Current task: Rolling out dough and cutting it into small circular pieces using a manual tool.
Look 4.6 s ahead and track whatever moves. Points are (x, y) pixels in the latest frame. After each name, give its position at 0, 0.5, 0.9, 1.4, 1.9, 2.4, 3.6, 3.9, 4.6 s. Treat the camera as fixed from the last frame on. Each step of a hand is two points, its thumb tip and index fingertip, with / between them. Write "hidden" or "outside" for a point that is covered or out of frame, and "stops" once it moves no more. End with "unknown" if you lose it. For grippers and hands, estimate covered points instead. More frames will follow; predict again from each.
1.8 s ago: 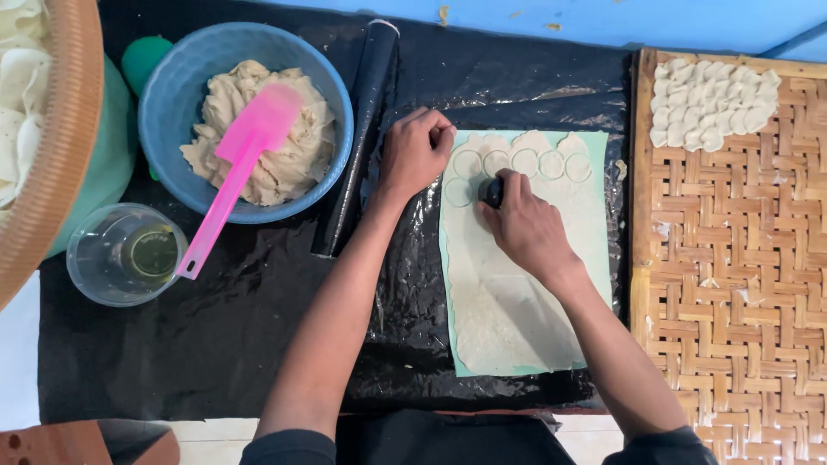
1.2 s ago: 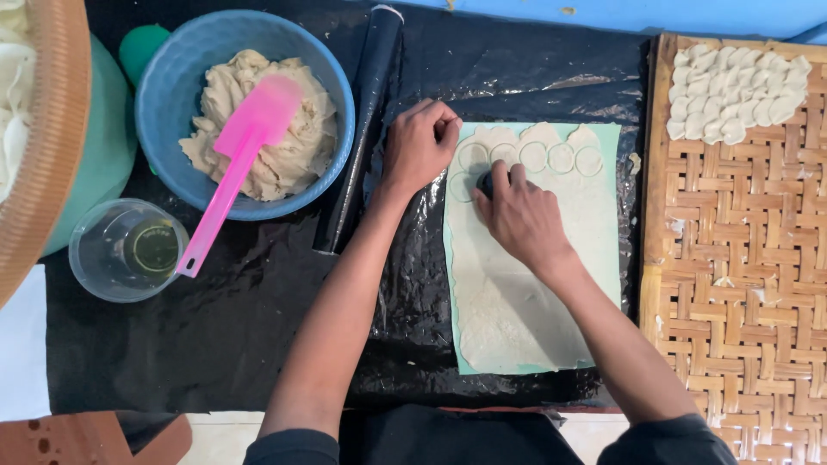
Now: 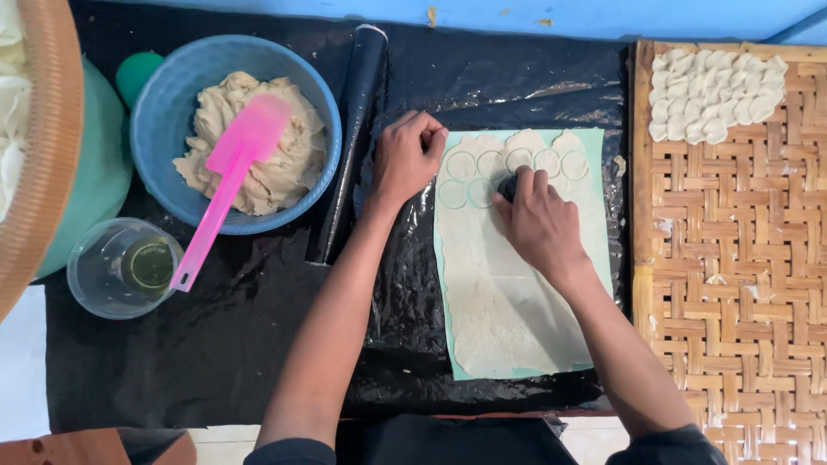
small black round cutter: (509, 189) (509, 189) (533, 183) (549, 191) (539, 188) (602, 176) (625, 178) (514, 213) (442, 218)
right hand: (495, 198)/(523, 181) (495, 196)/(523, 186) (521, 189)/(548, 171) (536, 205)/(564, 179) (524, 195)/(554, 183) (586, 176)/(614, 168) (617, 175)/(638, 172) (504, 221)/(530, 189) (426, 227)/(454, 212)

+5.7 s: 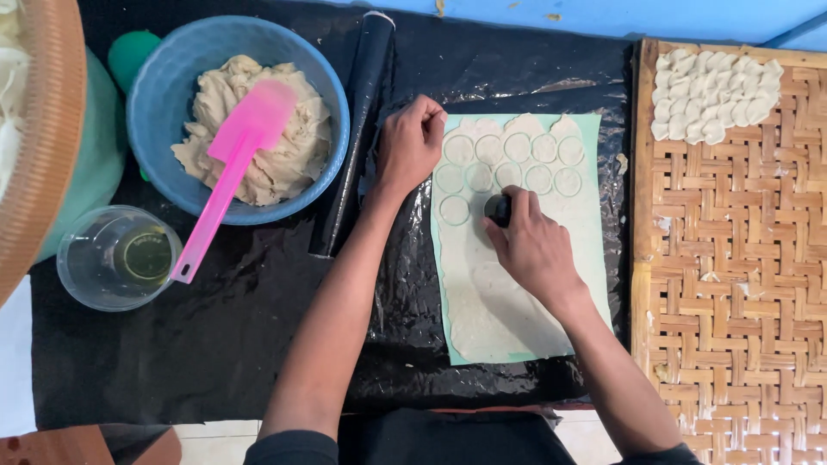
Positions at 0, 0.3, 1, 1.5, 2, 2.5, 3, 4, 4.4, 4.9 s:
small black round cutter: (498, 208) (483, 206) (483, 208) (518, 203) (512, 202) (560, 199) (541, 201) (572, 202) (572, 201) (641, 223)
right hand: (487, 221)/(511, 193) (476, 220)/(497, 192) (468, 217)/(494, 202) (507, 217)/(532, 189) (493, 212)/(523, 202) (546, 203)/(575, 186) (528, 200)/(563, 201) (550, 206)/(588, 206) (558, 203)/(593, 203) (631, 217)/(652, 219)

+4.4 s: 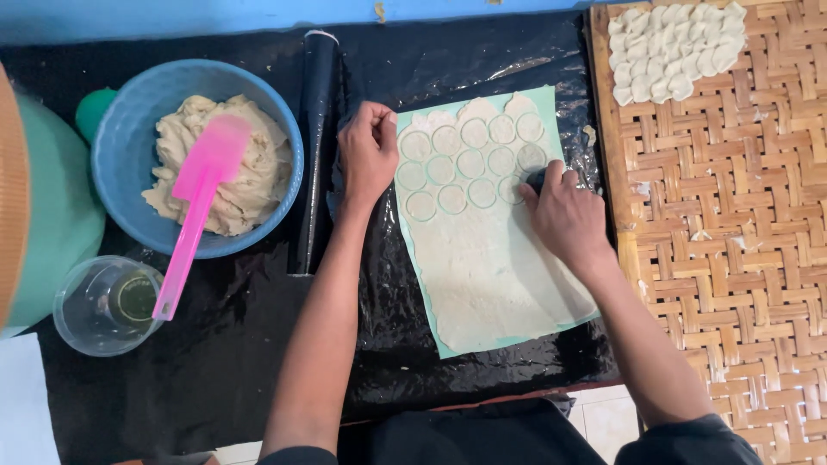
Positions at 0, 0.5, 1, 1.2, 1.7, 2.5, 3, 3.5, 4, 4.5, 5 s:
small black round cutter: (538, 181) (609, 191) (432, 220) (416, 217) (415, 215) (447, 214) (447, 211) (484, 211) (474, 211) (514, 193) (509, 205)
left hand: (392, 112)/(388, 118) (398, 114)/(395, 119) (390, 96)/(388, 99) (393, 96)/(391, 100) stops
right hand: (524, 185)/(559, 180) (596, 186)/(620, 185) (424, 236)/(445, 199) (407, 235)/(426, 203) (402, 231)/(425, 202) (437, 230)/(457, 199) (434, 226)/(457, 200) (475, 224)/(495, 196) (462, 216)/(489, 200) (496, 204)/(521, 187) (492, 212)/(524, 202)

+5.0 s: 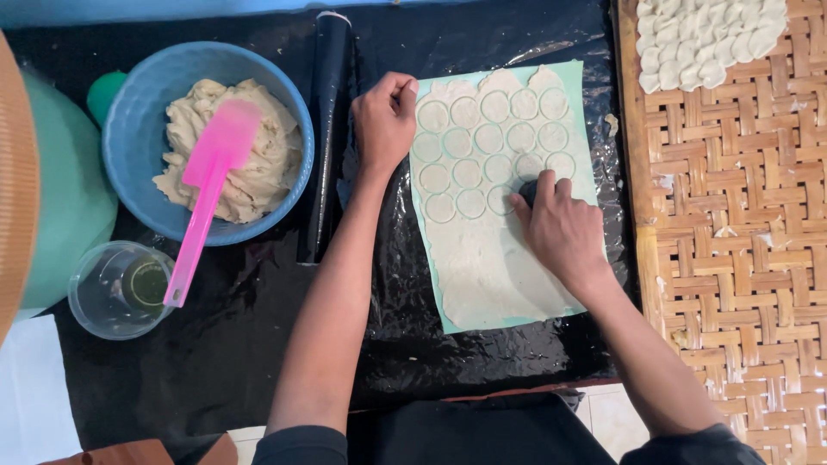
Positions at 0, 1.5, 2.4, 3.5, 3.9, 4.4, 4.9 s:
small black round cutter: (530, 194) (563, 193) (530, 335) (445, 206) (449, 205) (501, 203) (482, 198)
green sheet with rolled-out dough: (508, 198) (508, 198) (507, 201) (505, 161) (510, 164) (509, 164) (506, 155)
left hand: (415, 81)/(413, 88) (417, 81)/(417, 85) (411, 81)/(413, 82) (416, 88)/(392, 54) (405, 90)/(403, 80) stops
right hand: (512, 201)/(545, 191) (544, 197)/(579, 194) (524, 347)/(540, 326) (433, 219)/(462, 199) (436, 215)/(464, 197) (491, 219)/(514, 186) (462, 208)/(491, 191)

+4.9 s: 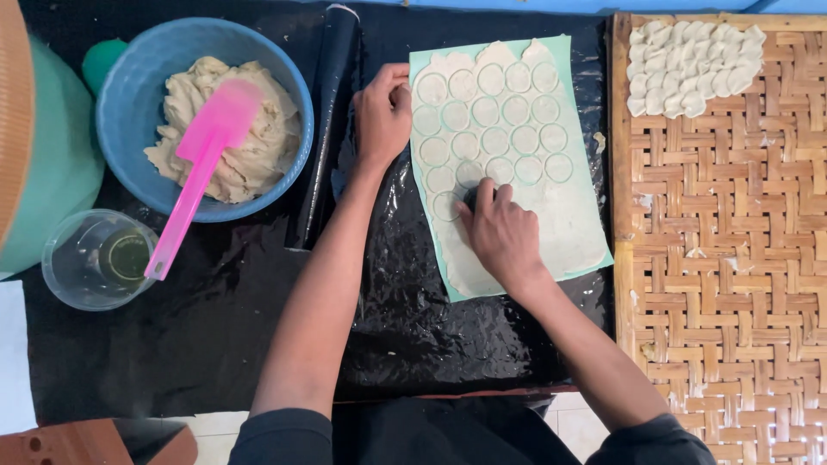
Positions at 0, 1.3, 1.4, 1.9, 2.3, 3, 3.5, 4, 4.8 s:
small black round cutter: (476, 199) (500, 189) (500, 187) (497, 191) (541, 190) (532, 189) (568, 188) (566, 188) (522, 291)
left hand: (405, 82)/(410, 71) (398, 56)/(401, 61) (401, 55)/(402, 60) (400, 56)/(401, 61) (404, 57)/(404, 62) (406, 56)/(406, 61) (405, 56)/(405, 61) (407, 56)/(408, 62) (403, 56)/(410, 53)
right hand: (456, 207)/(485, 193) (487, 199)/(514, 180) (481, 195)/(514, 186) (484, 196)/(514, 183) (527, 198)/(557, 175) (518, 193)/(554, 182) (552, 197)/(588, 179) (543, 190)/(583, 188) (513, 297)/(527, 280)

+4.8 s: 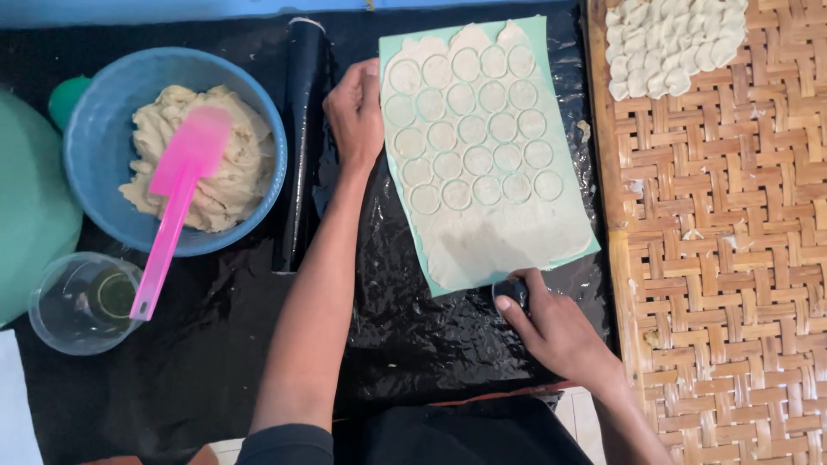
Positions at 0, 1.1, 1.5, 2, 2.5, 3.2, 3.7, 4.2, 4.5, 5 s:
small black round cutter: (509, 293) (422, 211) (465, 207) (459, 205) (466, 205) (434, 243) (476, 231) (472, 239) (471, 239) (500, 205)
green sheet with rolled-out dough: (483, 155) (474, 138) stops
left hand: (370, 68)/(377, 65) (377, 67)/(373, 52) (383, 69)/(376, 54) stops
right hand: (500, 300)/(514, 281) (408, 228)/(434, 203) (449, 219)/(477, 199) (445, 216)/(479, 207) (452, 218)/(481, 202) (423, 255)/(453, 228) (459, 243)/(488, 223) (457, 250)/(488, 233) (456, 252)/(487, 233) (488, 218)/(513, 191)

